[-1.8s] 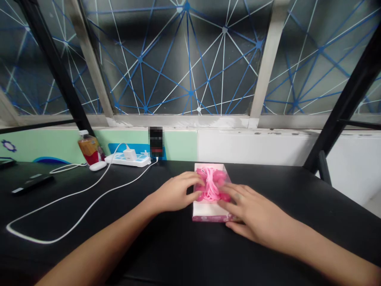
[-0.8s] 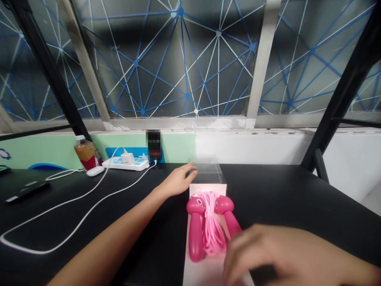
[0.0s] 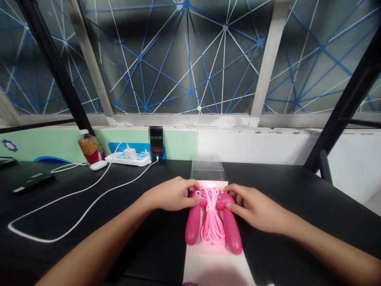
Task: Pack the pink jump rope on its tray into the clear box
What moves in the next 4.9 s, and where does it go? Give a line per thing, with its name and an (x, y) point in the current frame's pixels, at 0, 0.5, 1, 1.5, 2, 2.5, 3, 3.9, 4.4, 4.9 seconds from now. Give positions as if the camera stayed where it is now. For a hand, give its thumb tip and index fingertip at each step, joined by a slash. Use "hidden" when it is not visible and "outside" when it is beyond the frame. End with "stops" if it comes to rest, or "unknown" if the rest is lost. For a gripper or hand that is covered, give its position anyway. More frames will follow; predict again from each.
pink jump rope: (213, 217) (211, 216) (210, 217) (210, 215) (211, 216) (211, 215) (216, 211) (212, 204) (211, 208) (214, 195)
white and pink cardboard tray: (215, 245) (215, 245) (215, 245) (215, 245) (215, 245) (215, 245) (221, 236) (220, 227) (216, 235) (221, 216)
clear plastic box: (208, 168) (208, 168) (208, 168) (208, 168) (208, 168) (208, 168) (208, 168) (208, 169) (209, 171) (215, 178)
left hand: (203, 203)/(202, 195) (202, 204)/(199, 194) (199, 206)/(198, 196) (196, 205)/(198, 196) (196, 204)/(198, 194) (198, 204)/(198, 194) (203, 201)/(203, 192) (195, 175)/(198, 170) (194, 180)/(199, 175) (200, 192)/(209, 188)
right hand: (228, 205)/(223, 195) (229, 203)/(220, 192) (231, 206)/(226, 199) (230, 204)/(223, 196) (227, 204)/(219, 194) (224, 203)/(220, 190) (225, 209)/(225, 202) (217, 227)/(202, 214) (216, 234)/(200, 219) (217, 215)/(208, 201)

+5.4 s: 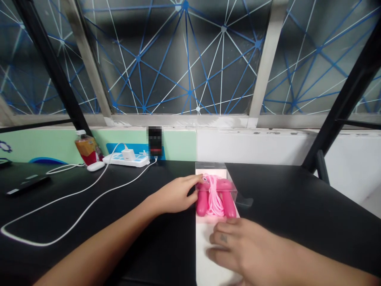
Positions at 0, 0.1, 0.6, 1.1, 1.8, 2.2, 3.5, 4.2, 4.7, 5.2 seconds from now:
pink jump rope: (214, 196) (214, 194) (209, 184) (210, 181) stops
white and pink cardboard tray: (218, 222) (217, 221) (211, 201) (215, 195) (214, 190) (213, 190) (212, 191) stops
clear plastic box: (214, 179) (214, 178) (212, 181) (214, 184) (213, 183) (213, 184) (212, 186) (211, 185) (211, 188) (212, 188)
left hand: (198, 193)/(208, 184) (197, 193)/(208, 186) (196, 192)/(204, 189) (205, 207)/(209, 187) (203, 205)/(209, 186) (199, 196)/(204, 188) (199, 196)/(200, 195) (198, 197)/(200, 195) (200, 202)/(198, 199) (201, 201)/(203, 195)
right hand: outside/(209, 258) outside/(210, 252) (229, 248)/(211, 221) (230, 199)/(227, 181) (231, 199)/(226, 187) (233, 200)/(229, 190) (231, 205)/(225, 206) (227, 209)/(224, 205) (230, 203)/(221, 195) (229, 203)/(221, 201)

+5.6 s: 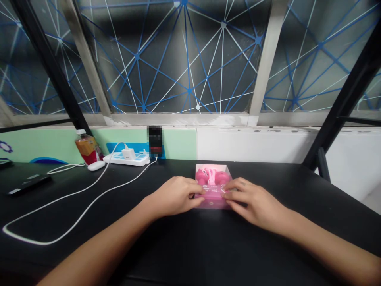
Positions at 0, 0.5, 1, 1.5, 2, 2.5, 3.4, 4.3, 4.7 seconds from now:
pink jump rope: (212, 179) (212, 179) (212, 179) (212, 179) (212, 179) (212, 179) (212, 179) (218, 207) (215, 213)
white and pink cardboard tray: (213, 191) (213, 191) (213, 191) (213, 191) (213, 191) (213, 191) (214, 201) (217, 234) (216, 240)
clear plastic box: (213, 187) (213, 187) (212, 186) (211, 186) (213, 185) (214, 185) (212, 183) (214, 173) (212, 168)
left hand: (202, 199)/(201, 200) (201, 200)/(195, 203) (202, 200)/(203, 198) (198, 196)/(203, 194) (200, 197)/(204, 191) (199, 196)/(203, 193) (200, 192)/(205, 193) (200, 178)/(204, 176) (198, 169)/(202, 168)
right hand: (231, 201)/(222, 201) (231, 203)/(223, 203) (230, 202)/(222, 200) (229, 201)/(220, 193) (230, 201)/(219, 191) (232, 196)/(221, 191) (232, 213)/(221, 190) outside unknown

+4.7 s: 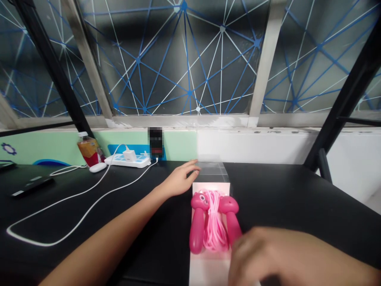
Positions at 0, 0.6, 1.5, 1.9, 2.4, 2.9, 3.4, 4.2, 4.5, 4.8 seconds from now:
pink jump rope: (211, 216) (209, 222) (206, 223) (205, 223) (207, 222) (207, 223) (206, 214) (204, 212) (204, 214) (207, 214)
white and pink cardboard tray: (214, 242) (212, 250) (212, 250) (212, 250) (212, 250) (212, 250) (212, 239) (212, 239) (212, 242) (216, 239)
left hand: (197, 172)/(201, 171) (201, 208)/(199, 198) (197, 208)/(197, 198) (192, 209)/(196, 199) (197, 208)/(197, 198) (195, 211)/(199, 198) (198, 202)/(202, 190) (190, 184)/(196, 175) (189, 185)/(195, 178) (188, 189)/(198, 183)

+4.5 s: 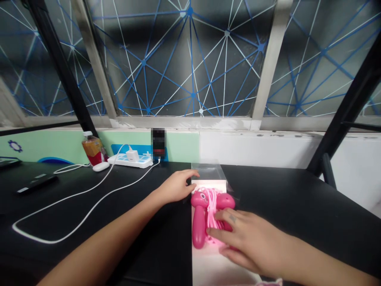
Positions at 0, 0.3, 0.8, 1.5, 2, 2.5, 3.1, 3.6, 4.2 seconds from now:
pink jump rope: (212, 214) (214, 214) (217, 211) (220, 214) (220, 202) (221, 203) (220, 199) (216, 188) (216, 181)
white and pink cardboard tray: (218, 241) (222, 238) (224, 237) (227, 240) (227, 227) (223, 231) (222, 224) (219, 206) (217, 199)
clear plastic box: (210, 173) (211, 174) (212, 172) (216, 174) (219, 179) (221, 181) (220, 182) (217, 184) (216, 185)
left hand: (194, 185)/(200, 178) (194, 188)/(203, 184) (196, 187)/(204, 181) (202, 191)/(210, 183) (202, 195)/(214, 189) (201, 195)/(213, 189) (201, 195)/(213, 190) (200, 195)/(211, 191) (202, 214)/(211, 188)
right hand: (224, 250)/(209, 236) (223, 239)/(209, 223) (223, 237)/(213, 220) (215, 250)/(207, 219) (217, 226)/(213, 204) outside/(213, 269) (229, 284)/(213, 258) (239, 254)/(218, 227) (233, 205)/(225, 187)

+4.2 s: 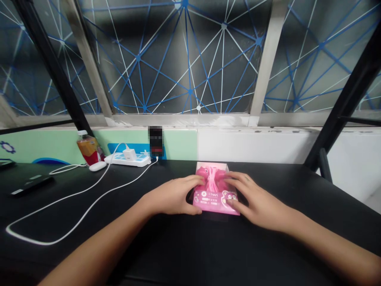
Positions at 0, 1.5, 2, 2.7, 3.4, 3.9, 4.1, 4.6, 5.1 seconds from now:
left hand: (199, 212)/(208, 185) (198, 195)/(202, 191) (202, 196)/(206, 192) (205, 199)/(206, 194) (204, 198)/(209, 190) (206, 198)/(210, 188) (205, 197)/(210, 188) (206, 196)/(211, 189) (204, 196)/(210, 186)
right hand: (231, 202)/(223, 184) (232, 201)/(227, 202) (232, 222)/(227, 205) (235, 199)/(227, 197) (235, 198)/(226, 197) (236, 198)/(226, 197) (236, 198)/(226, 196) (235, 199)/(224, 191) (234, 199)/(224, 190)

